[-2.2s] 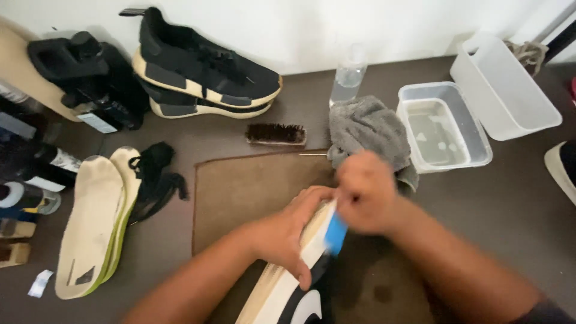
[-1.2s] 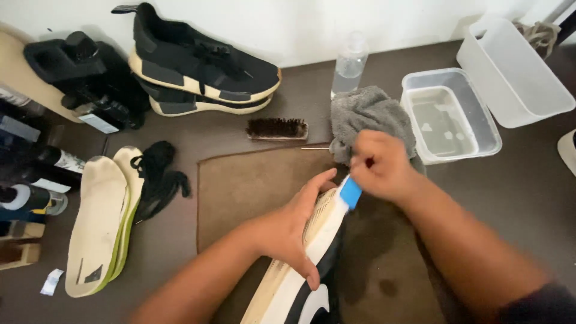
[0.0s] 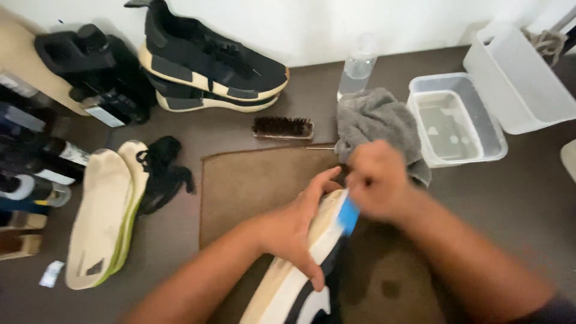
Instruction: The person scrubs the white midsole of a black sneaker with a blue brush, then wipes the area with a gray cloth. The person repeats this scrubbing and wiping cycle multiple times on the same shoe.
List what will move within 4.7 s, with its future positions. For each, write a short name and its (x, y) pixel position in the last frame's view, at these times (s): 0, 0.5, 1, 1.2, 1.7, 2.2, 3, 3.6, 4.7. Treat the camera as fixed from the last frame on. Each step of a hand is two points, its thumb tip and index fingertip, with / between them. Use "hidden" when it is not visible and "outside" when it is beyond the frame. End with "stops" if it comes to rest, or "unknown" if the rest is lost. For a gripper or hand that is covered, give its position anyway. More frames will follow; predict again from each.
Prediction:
blue brush with red handle: (348, 213) (340, 242) (361, 191) (341, 240) (355, 200) (346, 224) (334, 258) (360, 196) (351, 217)
left hand: (321, 283)/(333, 167) (320, 284)/(330, 165) (325, 287)/(329, 165) (321, 287)/(328, 163) (326, 287)/(326, 161) stops
right hand: (357, 171)/(366, 184) (346, 189)/(356, 199) (362, 166)/(376, 175) (348, 188)/(360, 196) (357, 168)/(375, 176) (355, 182)/(365, 191) (344, 197)/(352, 209) (368, 167)/(382, 176) (364, 174)/(374, 187)

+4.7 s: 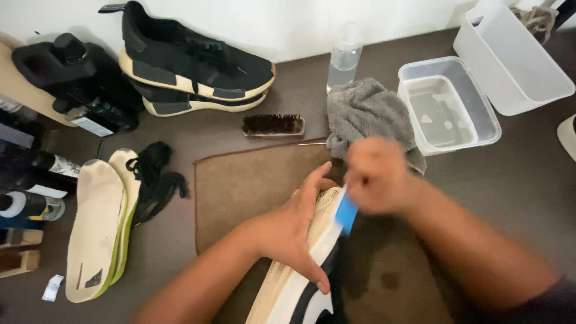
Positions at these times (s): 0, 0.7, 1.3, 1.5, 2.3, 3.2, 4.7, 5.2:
black sneaker with white swoosh and midsole: (300, 283) (302, 287) (300, 290) (295, 290) (296, 293) (298, 293) (291, 300) (287, 303)
blue brush with red handle: (347, 212) (349, 208) (348, 207) (333, 251) (332, 253) (346, 210) (263, 145) (267, 168)
left hand: (327, 287)/(323, 162) (329, 287)/(324, 161) (324, 290)/(322, 163) (322, 293)/(322, 165) (318, 295)/(319, 163) (320, 295)/(324, 165) (314, 268)/(327, 176) (302, 277)/(324, 178)
right hand: (357, 168)/(368, 181) (355, 170)/(371, 181) (353, 172)/(367, 182) (342, 196)/(350, 206) (336, 198)/(347, 207) (347, 175)/(362, 185) (281, 155)/(277, 145) (270, 156)/(280, 148)

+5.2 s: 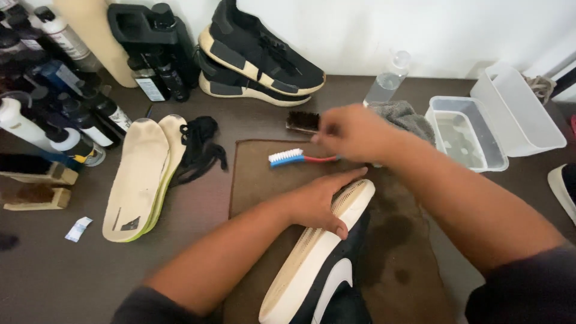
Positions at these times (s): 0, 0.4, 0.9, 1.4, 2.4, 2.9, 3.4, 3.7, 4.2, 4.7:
gray cloth: (405, 121) (375, 136) (403, 127) (369, 181) (390, 190) (370, 230) (405, 208) (385, 207) (371, 199) (390, 184)
left hand: (348, 237)/(363, 168) (347, 212)/(367, 167) (351, 175)/(361, 173) (349, 173)/(360, 183) (349, 173)/(353, 188) (356, 177)/(357, 189) (348, 172)/(356, 183) stops
right hand: (321, 141)/(328, 138) (382, 143)/(389, 116) (423, 138)/(414, 119) (372, 184)/(361, 164) (364, 234)/(352, 216) (362, 291)/(332, 273) (414, 200)/(402, 166) (372, 191)/(371, 171) (363, 216)/(357, 200) (395, 181)/(389, 154)

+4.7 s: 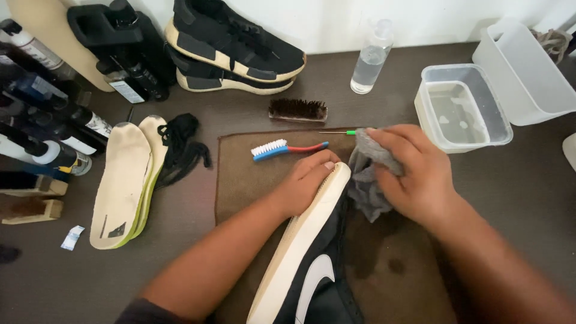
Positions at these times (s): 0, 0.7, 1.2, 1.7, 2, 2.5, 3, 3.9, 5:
black sneaker with white swoosh and midsole: (309, 257) (303, 253) (305, 257) (308, 254) (308, 255) (324, 256) (335, 257) (340, 256) (327, 253)
gray cloth: (372, 174) (343, 168) (358, 198) (393, 117) (398, 130) (390, 131) stops
left hand: (329, 162)/(340, 172) (335, 165)/(335, 177) (334, 166)/(339, 177) (329, 162)/(342, 172) (331, 163)/(342, 171) (339, 162)/(335, 175) (339, 161)/(337, 176) (333, 163)/(326, 165) (334, 163)/(329, 164)
right hand: (379, 169)/(369, 141) (337, 214)/(328, 199) (349, 244)/(340, 236) (390, 146)/(379, 126) (374, 159)/(365, 133) stops

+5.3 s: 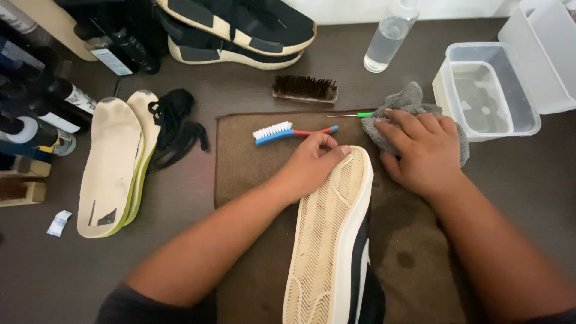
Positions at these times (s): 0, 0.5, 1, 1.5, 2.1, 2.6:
black sneaker with white swoosh and midsole: (333, 248) (330, 247) (324, 248) (319, 249) (316, 243) (315, 241)
left hand: (345, 152)/(340, 152) (346, 152)/(341, 151) (346, 150)/(342, 147) (337, 148)/(342, 147) (335, 141)/(349, 154) (334, 138)/(347, 148)
right hand: (387, 148)/(380, 122) (387, 149)/(381, 123) (386, 148)/(381, 123) (388, 149)/(382, 123) (357, 144)/(353, 118) (311, 137)/(307, 125)

